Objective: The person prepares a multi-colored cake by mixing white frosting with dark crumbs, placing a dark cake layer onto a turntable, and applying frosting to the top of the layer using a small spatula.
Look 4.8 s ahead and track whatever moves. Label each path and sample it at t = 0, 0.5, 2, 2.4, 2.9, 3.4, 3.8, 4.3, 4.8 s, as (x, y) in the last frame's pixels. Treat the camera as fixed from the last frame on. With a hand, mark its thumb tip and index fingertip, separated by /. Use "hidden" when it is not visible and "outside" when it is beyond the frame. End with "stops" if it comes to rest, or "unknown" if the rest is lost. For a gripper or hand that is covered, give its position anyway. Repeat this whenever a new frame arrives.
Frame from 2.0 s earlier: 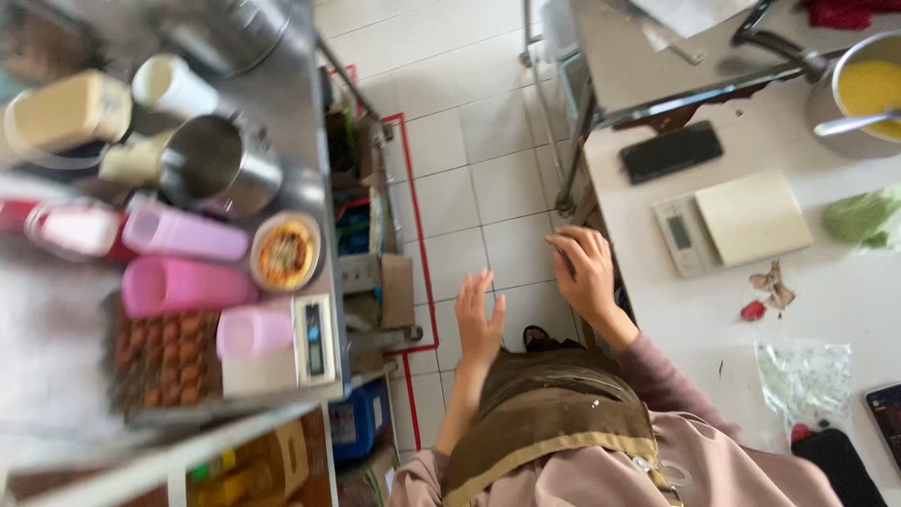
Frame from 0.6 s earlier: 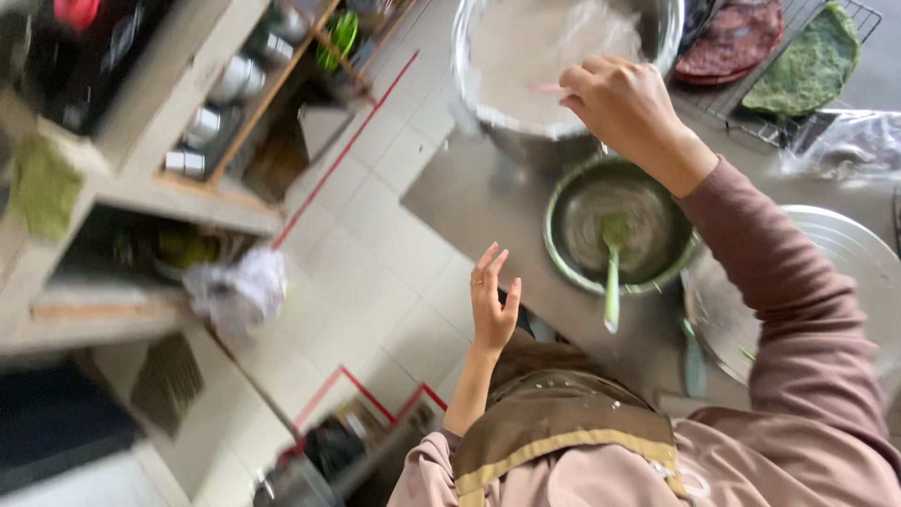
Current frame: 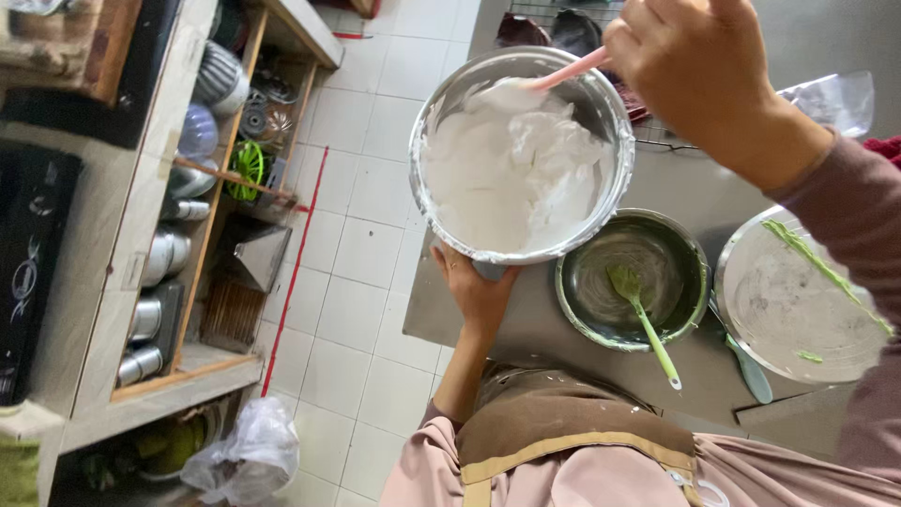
pink spatula: (560, 76) (588, 102) (749, 330) (749, 271) (579, 211) (571, 220) (777, 283) (747, 280) (557, 202)
left hand: (523, 259)/(457, 228) (522, 256)/(467, 231) (565, 331)/(563, 336) (561, 309)/(507, 296) (541, 261)/(446, 263) (532, 271)/(447, 269) (561, 315)/(507, 297) (537, 292)/(464, 287) (539, 260)/(465, 267)
right hand: (616, 58)/(633, 54) (627, 95)/(652, 87) (782, 366)/(783, 359) (824, 312)/(837, 309) (619, 202)/(633, 199) (634, 217)/(642, 208) (843, 324)/(843, 302) (820, 315)/(827, 308) (599, 193)/(606, 191)

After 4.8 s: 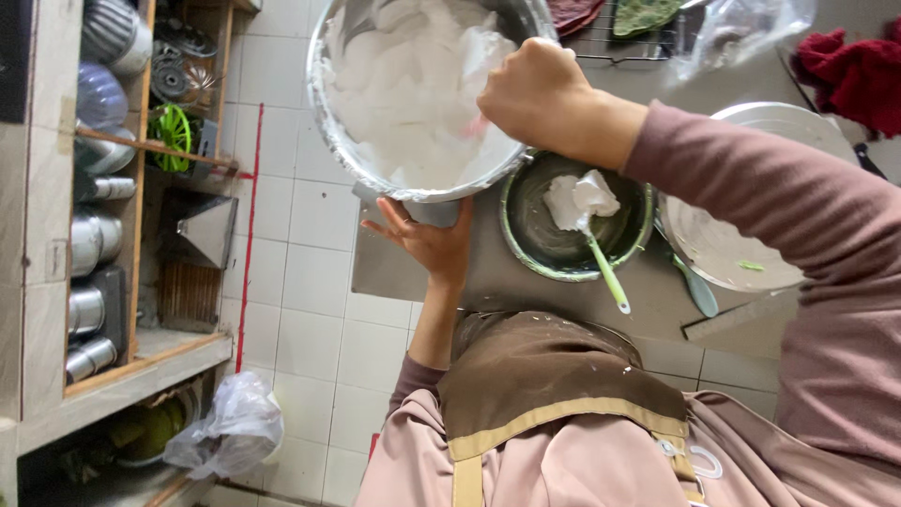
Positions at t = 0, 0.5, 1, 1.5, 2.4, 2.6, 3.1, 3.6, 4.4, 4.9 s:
pink spatula: (476, 127) (475, 133) (680, 210) (631, 151) (486, 129) (535, 106) (632, 223) (528, 100) (485, 137) (658, 161)
right hand: (517, 112)/(524, 110) (516, 109)/(533, 98) (702, 213)/(704, 201) (700, 180)/(716, 168) (525, 107)/(555, 98) (602, 102)/(607, 90) (680, 253)/(682, 246) (589, 98)/(630, 98) (526, 120)/(560, 114) (710, 189)/(725, 183)

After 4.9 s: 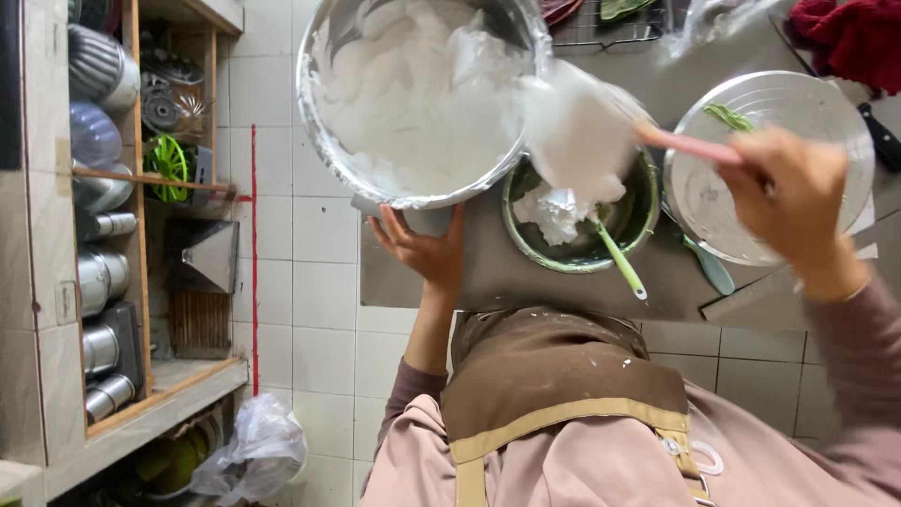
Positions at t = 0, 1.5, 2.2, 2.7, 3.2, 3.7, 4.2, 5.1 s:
pink spatula: (662, 138) (438, 129) (660, 166) (665, 105) (455, 140) (520, 117) (663, 210) (493, 38)
left hand: (459, 197)/(385, 208) (461, 197)/(389, 204) (452, 200)/(373, 207) (455, 197)/(380, 207) (455, 195)/(376, 206) (455, 200)/(378, 206) (446, 204)/(365, 210) (446, 209)/(378, 215)
right hand: (718, 162)/(733, 154) (458, 105)/(455, 106) (718, 186)/(717, 157) (739, 140)/(742, 125) (511, 112)/(522, 113) (578, 106)/(565, 87) (706, 237)/(713, 229) (633, 104)/(642, 65)

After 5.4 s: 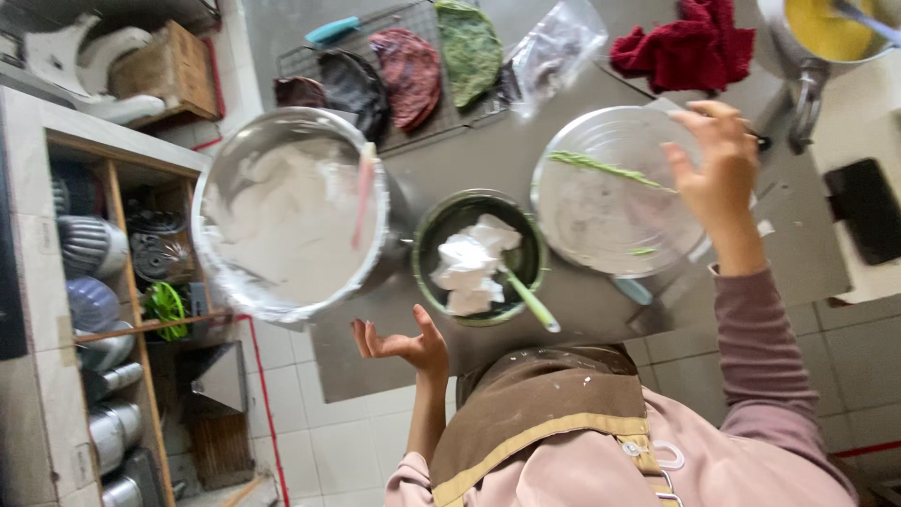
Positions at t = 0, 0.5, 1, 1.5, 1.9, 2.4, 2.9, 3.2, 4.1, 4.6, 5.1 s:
white parchment paper sheet: hidden (654, 197) (654, 197) (662, 201) (692, 210) (699, 190) (698, 195) (704, 193) (725, 220) (722, 220) (713, 223)
left hand: (413, 308)/(368, 323) (645, 272)/(644, 255) (723, 287)/(720, 250) (720, 255)/(718, 248) (767, 233)/(769, 222) (794, 240)/(794, 210) (780, 237)/(783, 218) (791, 241)/(799, 219) (787, 239)/(786, 225) (780, 239)/(778, 226) (760, 232)/(759, 228)
right hand: (663, 153)/(671, 126) outside (761, 222)/(767, 199) (736, 237)/(736, 223) (816, 230)/(807, 223) (798, 222)/(788, 219) (792, 229)/(789, 226) (793, 232)/(791, 229) (795, 231)/(783, 229) (795, 230)/(780, 229) (786, 245)/(777, 236)

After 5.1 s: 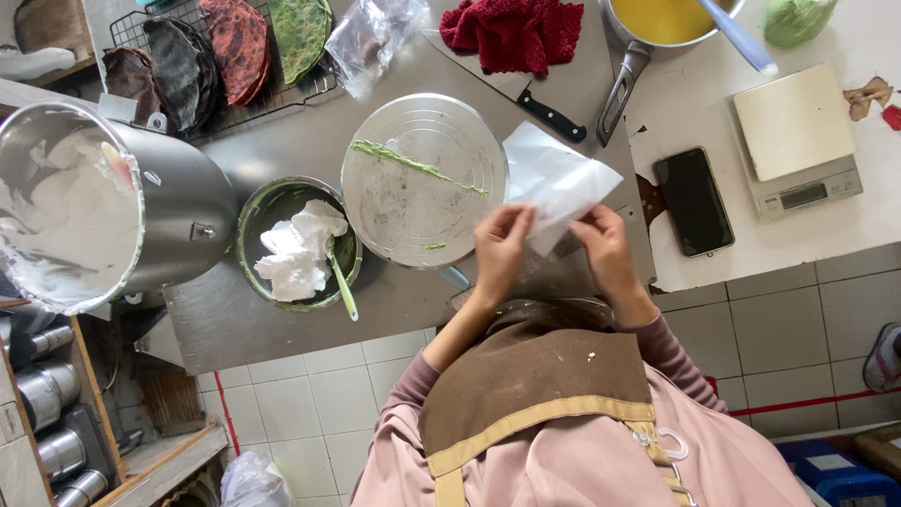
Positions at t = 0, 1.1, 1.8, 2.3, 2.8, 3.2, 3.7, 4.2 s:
white parchment paper sheet: (566, 190) (481, 212) (505, 226) (494, 216) (470, 242) (445, 193) (447, 189) (440, 193)
left hand: (534, 215)/(540, 208) (406, 199)/(414, 210) (384, 221)/(386, 223) (397, 233)/(390, 223) (366, 250)/(367, 255) (354, 175)/(347, 177) (356, 180)/(353, 195) (354, 226)/(346, 225)
right hand: (572, 225)/(567, 215) (541, 236)/(539, 229) (595, 210)/(593, 201) (594, 231)/(588, 212) (574, 240)/(569, 228) (529, 202)/(529, 194) (529, 174)/(523, 173) (530, 173)/(526, 154)

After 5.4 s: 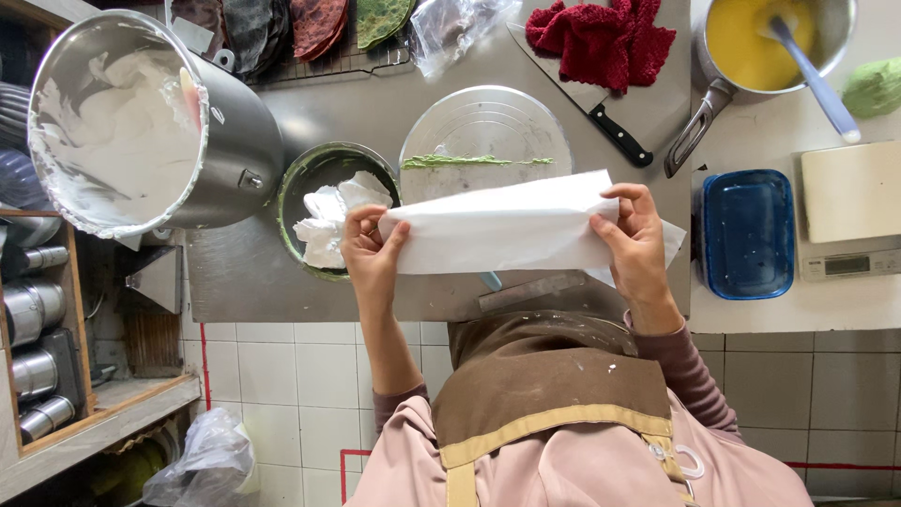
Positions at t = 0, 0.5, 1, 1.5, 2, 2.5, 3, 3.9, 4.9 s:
white parchment paper sheet: (500, 227) (499, 223) (490, 187) (491, 184) (492, 183) (494, 186) (491, 187) (519, 171) (528, 172)
round metal cake turntable: (486, 172) (486, 172) (486, 172) (486, 172) (486, 172) (486, 172) (486, 172) (523, 171) (521, 169)
blue rectangular plastic container: (748, 234) (748, 234) (748, 234) (748, 234) (748, 234) (748, 234) (748, 234) (748, 234) (765, 223)
left hand: (405, 223)/(386, 211) (403, 224)/(363, 185) (382, 200)/(324, 165) (400, 197)/(382, 163) (409, 200)/(395, 171) (482, 208)/(469, 176) (468, 188)/(457, 151) (451, 193)/(422, 166) (466, 216)/(441, 188)
right hand: (595, 219)/(607, 196) (597, 214)/(619, 168) (593, 192)/(613, 155) (575, 191)/(589, 162) (579, 187)/(588, 170) (584, 191)/(599, 172) (511, 198)/(510, 159) (594, 167)/(585, 167) (705, 247)/(779, 213)

